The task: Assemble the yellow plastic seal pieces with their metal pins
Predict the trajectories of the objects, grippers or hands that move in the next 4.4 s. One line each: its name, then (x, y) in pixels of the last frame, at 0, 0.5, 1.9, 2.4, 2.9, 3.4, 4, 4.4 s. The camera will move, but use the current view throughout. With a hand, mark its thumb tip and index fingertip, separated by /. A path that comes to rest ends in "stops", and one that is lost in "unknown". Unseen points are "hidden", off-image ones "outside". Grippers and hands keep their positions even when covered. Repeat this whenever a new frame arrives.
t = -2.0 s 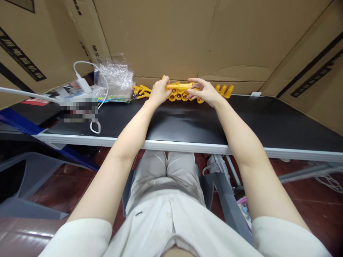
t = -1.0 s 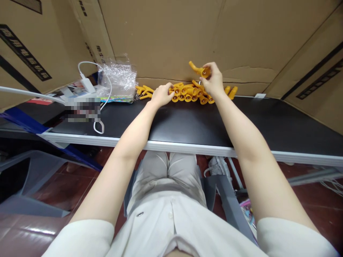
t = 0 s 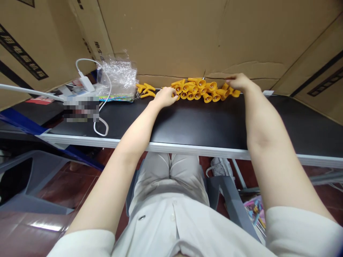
yellow T-handle with metal pin: hidden hidden (147, 91) (157, 84) (167, 76) (174, 78) (175, 78) (180, 89)
yellow plastic sleeve: hidden hidden hidden (239, 97) (221, 94) (199, 91) stops
left hand: (175, 97)/(176, 99) (176, 98)/(176, 100) (152, 100)/(149, 90) unknown
right hand: (225, 81)/(227, 79) (221, 88)/(226, 84) (240, 94)/(245, 89) (228, 100)/(236, 98) unknown

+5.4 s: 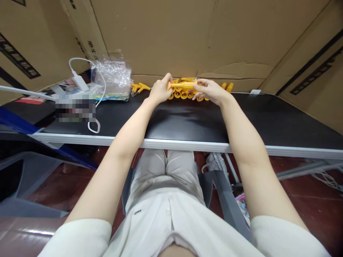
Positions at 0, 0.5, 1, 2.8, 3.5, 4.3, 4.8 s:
yellow T-handle with metal pin: hidden hidden (144, 87) (144, 87) (144, 87) (144, 87) (149, 95)
left hand: (170, 94)/(171, 85) (173, 92)/(172, 85) (176, 92)/(170, 85) (163, 97)/(163, 93) (162, 97)/(162, 92) (147, 96)/(141, 92) (151, 97)/(151, 93)
right hand: (190, 79)/(188, 87) (194, 71)/(186, 89) (186, 87)/(188, 82) (204, 74)/(210, 69) (227, 94)/(231, 86) (220, 97)/(225, 95) (218, 101)/(221, 96)

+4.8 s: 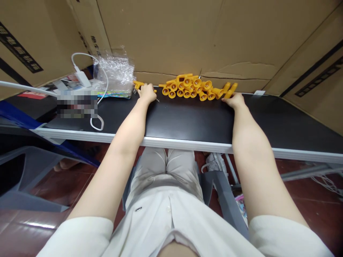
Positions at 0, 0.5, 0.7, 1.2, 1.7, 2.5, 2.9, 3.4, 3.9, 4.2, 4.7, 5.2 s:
yellow T-handle with metal pin: (152, 93) (151, 95) (153, 94) (159, 79) (166, 81) (168, 81) (172, 83) stops
yellow plastic sleeve: (229, 95) (235, 81) (230, 73) (202, 78) (193, 81) (195, 82) (189, 83) stops
left hand: (153, 95)/(154, 91) (152, 98)/(151, 94) (153, 99)/(151, 94) (156, 85)/(157, 77) (162, 85)/(165, 78) (163, 87)/(166, 79) (168, 87)/(172, 78) (169, 87)/(172, 81) stops
right hand: (221, 101)/(225, 95) (233, 87)/(238, 82) (228, 78)/(230, 73) (195, 82)/(198, 76) (189, 87)/(189, 80) (192, 86)/(191, 78) (186, 88)/(184, 80) (182, 83)/(187, 78) (196, 69)/(190, 88) (192, 74)/(189, 86) (191, 69)/(189, 85) (193, 63)/(189, 86)

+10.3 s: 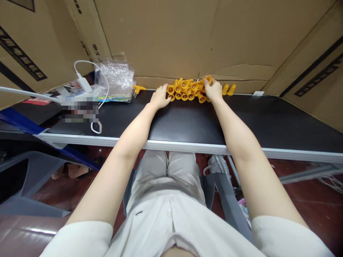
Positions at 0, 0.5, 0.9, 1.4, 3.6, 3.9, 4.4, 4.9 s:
yellow T-handle with metal pin: (139, 89) (139, 89) (139, 89) (139, 89) (150, 84) (161, 77) (184, 85) (168, 79)
yellow plastic sleeve: hidden hidden hidden hidden (228, 70) (193, 85) (187, 91) (188, 91)

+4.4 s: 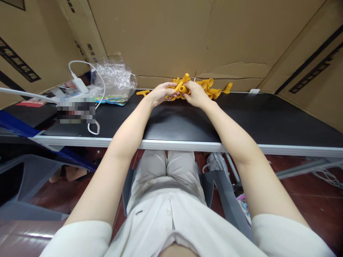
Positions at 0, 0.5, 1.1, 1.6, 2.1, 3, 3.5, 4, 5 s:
yellow T-handle with metal pin: (181, 84) (165, 78) (161, 78) (165, 79) (170, 84) stops
left hand: (176, 93)/(177, 87) (173, 86)/(169, 82) (170, 83)/(167, 79) (175, 80)/(172, 79) (176, 84)/(169, 76) (165, 90)/(168, 84) (165, 89)/(169, 82) (169, 87)/(169, 83) (172, 88)/(169, 83)
right hand: (182, 94)/(178, 89) (183, 94)/(181, 89) (185, 94)/(185, 91) (182, 92)/(183, 90) (184, 92)/(184, 83) (195, 67)/(185, 92) (189, 68)/(183, 86) (192, 68)/(186, 89) (187, 73)/(185, 89)

